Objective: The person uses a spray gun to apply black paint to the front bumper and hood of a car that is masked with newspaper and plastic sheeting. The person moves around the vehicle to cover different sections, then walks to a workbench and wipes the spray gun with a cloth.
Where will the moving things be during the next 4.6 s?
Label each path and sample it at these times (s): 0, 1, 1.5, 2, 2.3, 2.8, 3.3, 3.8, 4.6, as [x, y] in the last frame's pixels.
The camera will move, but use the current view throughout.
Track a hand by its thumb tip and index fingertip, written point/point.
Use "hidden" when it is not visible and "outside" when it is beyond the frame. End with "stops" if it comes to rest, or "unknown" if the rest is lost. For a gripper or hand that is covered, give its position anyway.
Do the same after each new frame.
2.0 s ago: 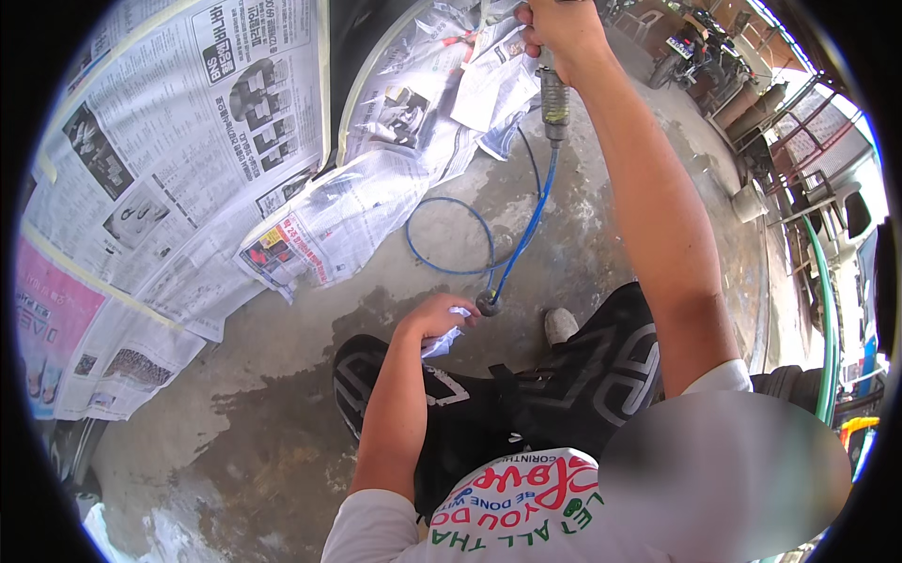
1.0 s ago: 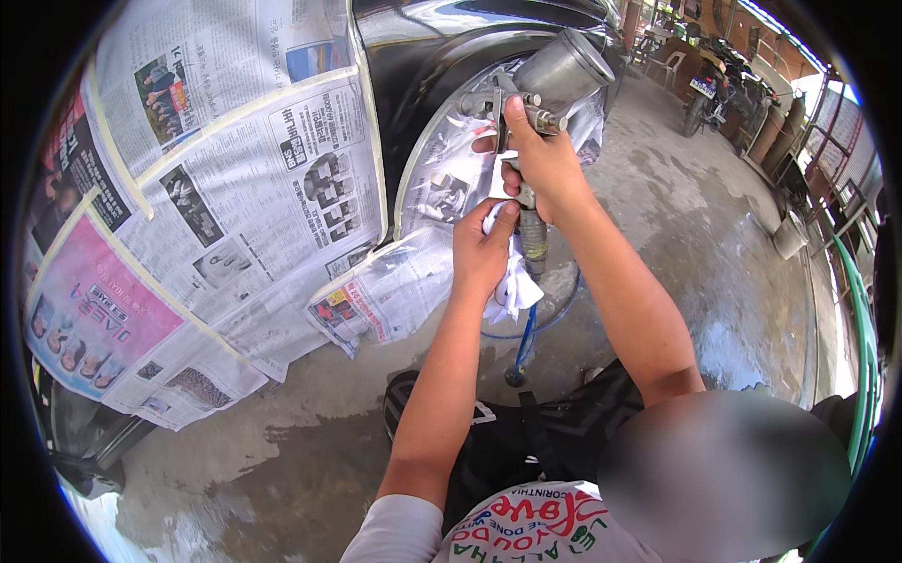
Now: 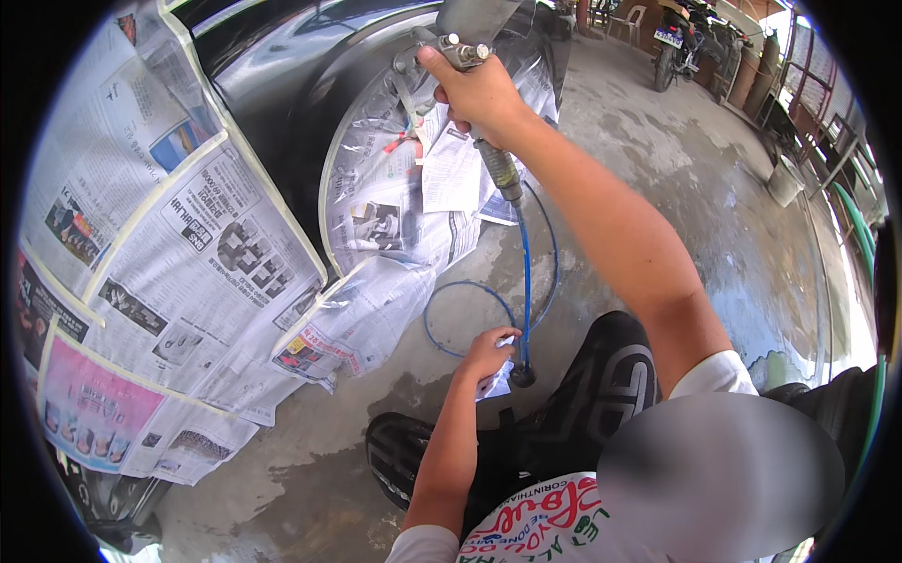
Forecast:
metal spray gun with paint cup: [454, 53] [602, 40] [558, 24] [431, 51] [368, 49] [547, 7] [600, 24] [519, 0] [373, 4]
crumpled white cloth: [496, 377] [515, 332] [498, 345] [469, 363] [460, 363] [465, 365] [474, 371] [474, 362] [470, 368]
blue air hose: [527, 303] [615, 200] [595, 198] [534, 272] [527, 280] [582, 211] [596, 188] [422, 317] [512, 228]
left hand: [511, 351]/[516, 335] [521, 300]/[521, 288] [499, 315]/[498, 303] [471, 337]/[471, 326] [450, 339]/[450, 327] [454, 341]/[454, 332] [459, 349]/[457, 340] [458, 342]/[457, 335] [462, 344]/[461, 333]
right hand: [418, 55]/[433, 82] [587, 35]/[586, 48] [540, 20]/[537, 34] [401, 62]/[399, 72] [341, 60]/[345, 82] [523, 6]/[529, 24] [583, 19]/[586, 34] outside/[523, 10] [353, 0]/[369, 28]

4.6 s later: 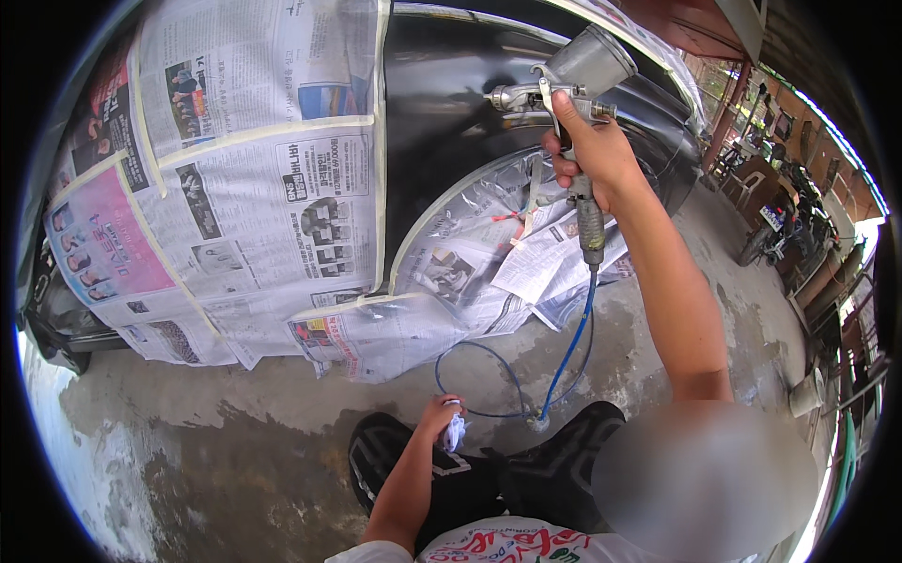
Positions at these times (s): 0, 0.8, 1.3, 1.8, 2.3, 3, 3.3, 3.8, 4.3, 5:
metal spray gun with paint cup: [567, 101] [725, 158] [719, 157] [675, 109] [531, 60] [707, 139] [720, 152] [710, 141] [630, 111] [577, 79]
crumpled white cloth: [452, 432] [548, 438] [527, 435] [498, 430] [493, 437] [481, 454] [495, 479] [475, 531] outside outside
blue air hose: [567, 359] [668, 334] [681, 321] [651, 318] [542, 339] [621, 334] [656, 315] [681, 305] [528, 404] [461, 446]
left hand: [459, 410]/[463, 400] [573, 422]/[582, 411] [549, 415]/[553, 405] [518, 414]/[527, 399] [515, 416]/[525, 386] [515, 439]/[511, 426] [536, 444]/[515, 446] [529, 474]/[501, 485] outside outside
right hand: [553, 89]/[550, 119] [711, 152]/[708, 168] [704, 150]/[706, 159] [656, 97]/[654, 120] [504, 49]/[514, 81] [688, 129]/[687, 148] [707, 139]/[701, 149] [698, 125]/[693, 135] [608, 91]/[609, 102] [545, 63]/[545, 76]

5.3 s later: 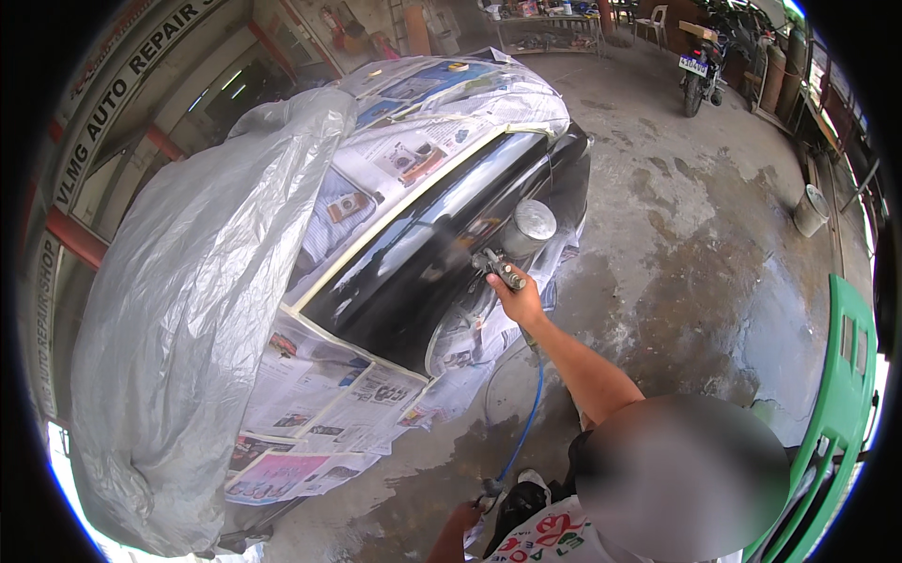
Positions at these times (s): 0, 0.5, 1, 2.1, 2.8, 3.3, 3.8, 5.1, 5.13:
metal spray gun with paint cup: [505, 265] [583, 176] [560, 172] [381, 323] [531, 185] [577, 126] [497, 193] [501, 178] [506, 175]
crumpled white cloth: [474, 533] [501, 482] [487, 488] [441, 559] [460, 504] [460, 456] hidden hidden hidden
blue air hose: [527, 425] [581, 343] [569, 351] [460, 469] [541, 365] [572, 315] [549, 365] stops
left hand: [486, 505]/[481, 507] [523, 452]/[516, 457] [511, 459]/[505, 460] [451, 541]/[452, 538] [474, 477]/[472, 470] [512, 440]/[509, 430] [492, 480]/[489, 470] [487, 476]/[490, 466] [489, 473]/[491, 463]
right hand: [488, 278]/[493, 268] [567, 179]/[571, 176] [546, 176]/[551, 168] [365, 338]/[369, 335] [513, 193]/[519, 194] [560, 129]/[569, 128] [477, 205]/[482, 202] [482, 188]/[492, 179] [487, 182]/[498, 173]

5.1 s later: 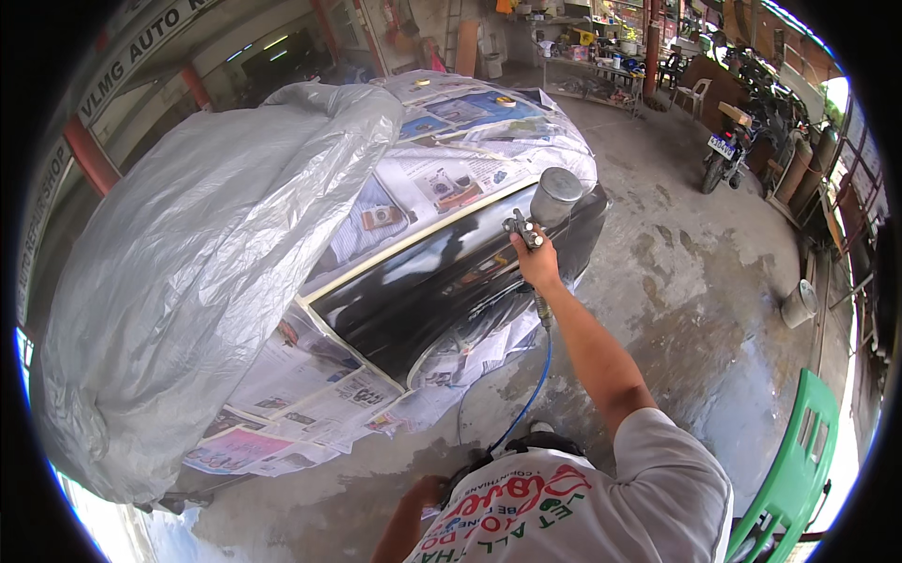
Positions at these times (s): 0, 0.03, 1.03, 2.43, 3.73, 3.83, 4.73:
metal spray gun with paint cup: [530, 229] [535, 227] [456, 230] [628, 218] [641, 189] [638, 198] [640, 223]
crumpled white cloth: hidden hidden [412, 508] [497, 479] [638, 412] [643, 417] [635, 430]
blue air hose: [526, 410] [529, 405] [528, 409] [613, 368] [680, 297] [682, 305] [672, 322]
left hand: [450, 493]/[453, 484] [452, 489]/[455, 481] [457, 493]/[458, 486] [523, 448]/[514, 447] [641, 385]/[633, 388] [647, 388]/[638, 393] [640, 402]/[632, 407]
right hand: [512, 235]/[521, 227] [517, 230]/[527, 222] [441, 248]/[452, 228] [618, 220]/[624, 215] [636, 192]/[633, 190] [635, 200]/[633, 198] [634, 224]/[634, 220]

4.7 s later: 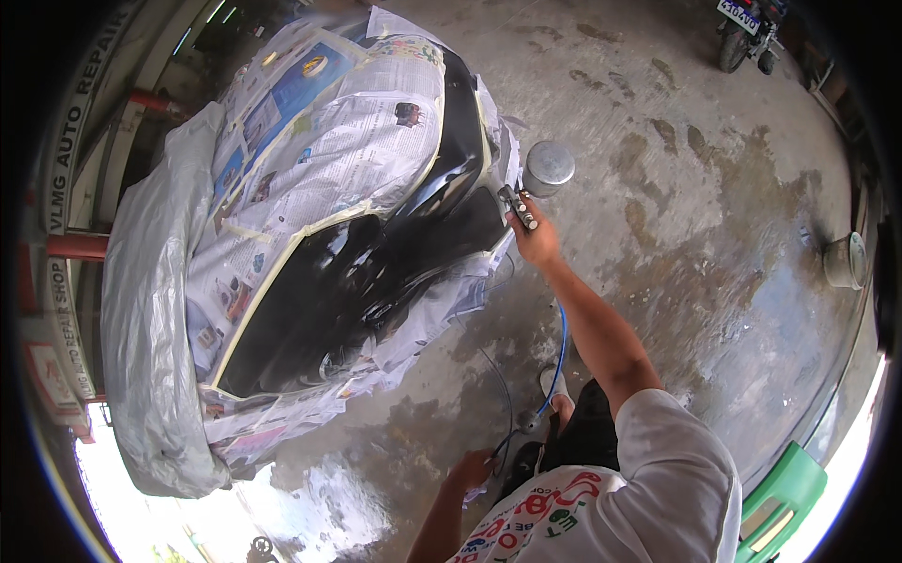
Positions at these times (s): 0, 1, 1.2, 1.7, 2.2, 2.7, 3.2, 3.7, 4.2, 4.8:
metal spray gun with paint cup: [524, 204] [533, 232] [511, 264] [496, 271] [532, 237] [509, 266] [528, 253] [536, 244] [521, 271] [523, 271]
crumpled white cloth: [475, 491] [531, 370] [530, 366] [532, 362] [539, 361] [536, 364] stops
blue air hose: [555, 380] [560, 343] [561, 343] [570, 347] [580, 350] [578, 351] [579, 352] stops
left hand: [498, 460]/[495, 457] [552, 351]/[550, 345] [555, 349]/[552, 344] [564, 351]/[560, 349] [573, 353]/[570, 352] [571, 355]/[568, 353] [572, 359]/[568, 358] [574, 362]/[570, 360] stops
right hand: [506, 216]/[517, 196] [520, 244]/[525, 222] [499, 277]/[501, 255] [488, 287]/[486, 265] [518, 251]/[523, 230] [502, 282]/[501, 262] [517, 266]/[519, 245] [526, 257]/[528, 238] [517, 283]/[514, 265] [519, 283]/[518, 268]

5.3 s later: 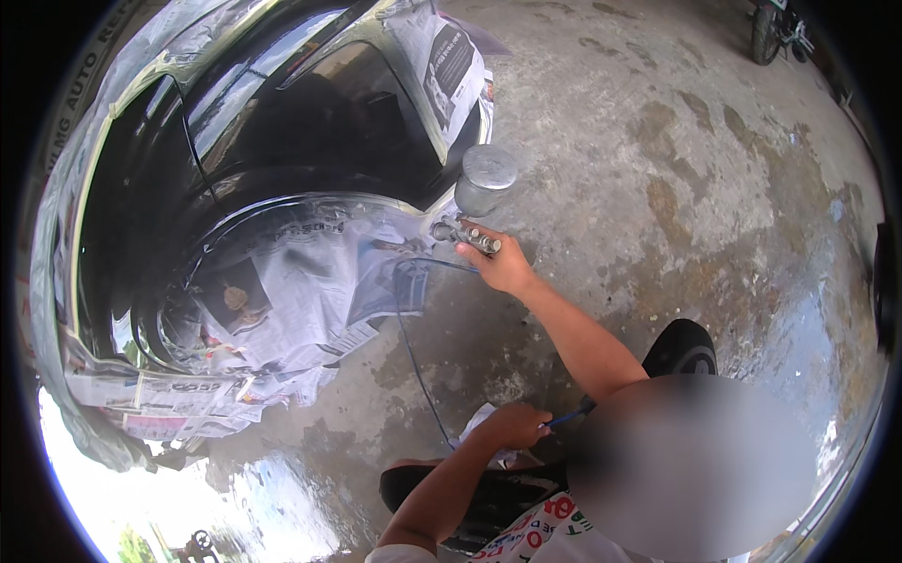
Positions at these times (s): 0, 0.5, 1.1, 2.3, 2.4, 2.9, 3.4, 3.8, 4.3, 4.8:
metal spray gun with paint cup: [472, 229] [498, 219] [492, 227] [506, 203] [510, 209] [479, 219] [456, 225] [546, 271] [737, 10] hidden
crumpled white cloth: [482, 424] [478, 429] [476, 436] [479, 440] [478, 440] [479, 441] [470, 435] [348, 518] outside [768, 442]
blue air hose: [562, 418] [559, 425] [552, 433] [543, 389] [544, 388] [532, 395] [520, 400] [466, 506] outside [785, 139]
left hand: [546, 431]/[539, 428] [545, 438]/[539, 435] [546, 443]/[539, 439] [552, 439]/[547, 434] [552, 440]/[547, 435] [550, 441]/[546, 435] [531, 436]/[537, 424] [377, 490]/[371, 484] outside [764, 397]/[744, 422]
right hand: [459, 244]/[465, 221] [475, 231]/[488, 213] [471, 227]/[473, 235] [495, 204]/[493, 214] [496, 208]/[496, 217] [461, 226]/[466, 233] [437, 243]/[448, 243] [527, 313]/[534, 269] [732, 16]/[709, 17] unknown

